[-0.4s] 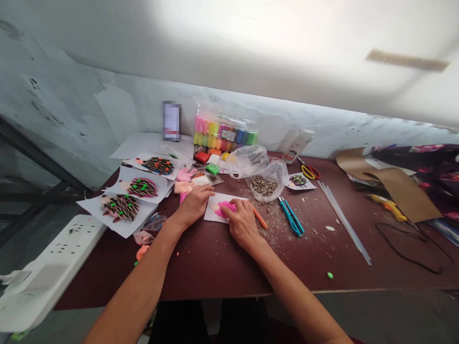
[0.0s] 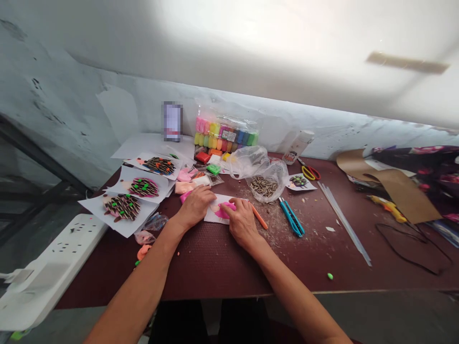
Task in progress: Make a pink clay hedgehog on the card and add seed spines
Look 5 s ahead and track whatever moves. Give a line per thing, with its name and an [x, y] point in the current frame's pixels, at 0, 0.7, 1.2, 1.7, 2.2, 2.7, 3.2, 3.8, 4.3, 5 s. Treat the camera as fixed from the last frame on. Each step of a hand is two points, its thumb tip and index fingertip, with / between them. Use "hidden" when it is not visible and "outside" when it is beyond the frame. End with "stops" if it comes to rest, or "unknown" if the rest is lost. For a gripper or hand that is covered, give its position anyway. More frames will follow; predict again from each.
left hand: [208, 200]/[217, 202] [209, 192]/[218, 192] [199, 191]/[209, 189] [200, 190]/[210, 189] [202, 192]/[212, 192] [204, 192]/[212, 191] [210, 199]/[216, 200] [211, 200]/[215, 202] [209, 199]/[214, 203] [206, 199]/[215, 203]
right hand: [229, 212]/[220, 205] [238, 208]/[228, 199] [237, 202]/[233, 201] [230, 198]/[228, 200] [229, 197]/[227, 199] [229, 193]/[227, 194] [226, 194]/[224, 194] [225, 195]/[223, 195] [226, 200]/[223, 199] [230, 200]/[225, 199]

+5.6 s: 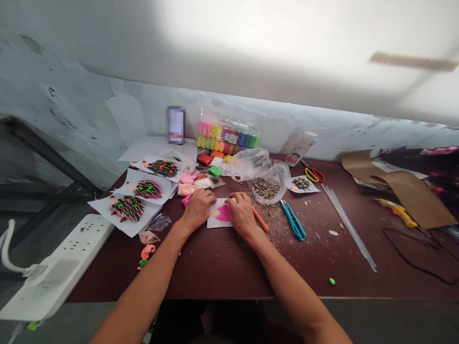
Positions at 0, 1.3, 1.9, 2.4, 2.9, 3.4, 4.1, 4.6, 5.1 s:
left hand: [207, 201]/[217, 204] [209, 201]/[216, 204] [209, 202]/[217, 205] [207, 207]/[216, 209] [209, 218]/[214, 208] stops
right hand: [229, 205]/[223, 204] [226, 206]/[219, 205] [225, 205]/[217, 206] [225, 220]/[215, 219] [223, 222]/[215, 220] [223, 222]/[216, 219] [224, 218]/[215, 215] [222, 221]/[216, 218] [226, 219]/[217, 215]

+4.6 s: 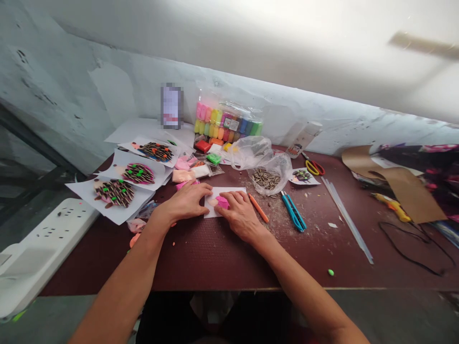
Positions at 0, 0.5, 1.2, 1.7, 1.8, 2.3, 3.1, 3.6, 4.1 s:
left hand: [206, 208]/[213, 199] [206, 209]/[213, 198] [206, 209]/[213, 197] [207, 209]/[213, 198] [207, 209]/[213, 198] [206, 209]/[213, 198] [205, 208]/[214, 197] [208, 207]/[218, 195] [188, 186]/[195, 180]
right hand: [220, 211]/[214, 208] [225, 208]/[215, 204] [228, 206]/[217, 201] [230, 207]/[219, 203] [229, 209]/[216, 205] [230, 209]/[217, 204] [230, 210]/[219, 206] [232, 208]/[218, 205] [234, 206]/[221, 203]

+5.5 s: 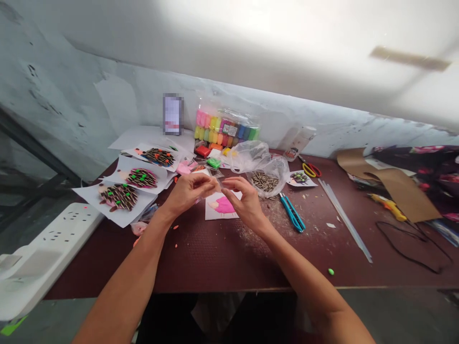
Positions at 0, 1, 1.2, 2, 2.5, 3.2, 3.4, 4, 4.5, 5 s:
peach clay block: [212, 185] [215, 192] [215, 192] [218, 193] [216, 196] [216, 202] [210, 195] [197, 185] [187, 185] [187, 185]
left hand: [217, 183]/[216, 188] [221, 193]/[221, 192] [221, 192]/[222, 193] [221, 192]/[219, 196] [223, 192]/[213, 201] [224, 198]/[219, 202] [214, 188]/[211, 193] [198, 185]/[202, 176] [228, 197]/[228, 203] [222, 194]/[224, 191]
right hand: [224, 188]/[220, 188] [222, 191]/[224, 197] [221, 193]/[222, 197] [225, 194]/[226, 193] [224, 195]/[218, 190] [222, 200]/[224, 205] [226, 193]/[228, 196] [228, 202]/[223, 205] [222, 196]/[228, 194] [225, 193]/[222, 196]

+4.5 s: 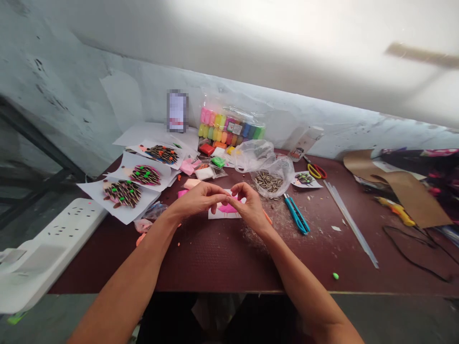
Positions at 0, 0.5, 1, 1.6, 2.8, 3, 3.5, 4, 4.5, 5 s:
small peach clay piece: [229, 196] [226, 191] [223, 198] [218, 204] stops
left hand: [232, 197]/[232, 203] [226, 194]/[228, 190] [228, 205]/[232, 195] [213, 195]/[217, 192] [209, 202]/[215, 200] [210, 203]/[216, 200] stops
right hand: [226, 196]/[232, 194] [229, 193]/[226, 196] [223, 198]/[224, 204] [219, 202]/[218, 206] [221, 204]/[219, 205] [221, 204]/[219, 204] [224, 204]/[216, 206] [228, 204]/[220, 206] [225, 207]/[217, 208] [223, 210]/[215, 210]

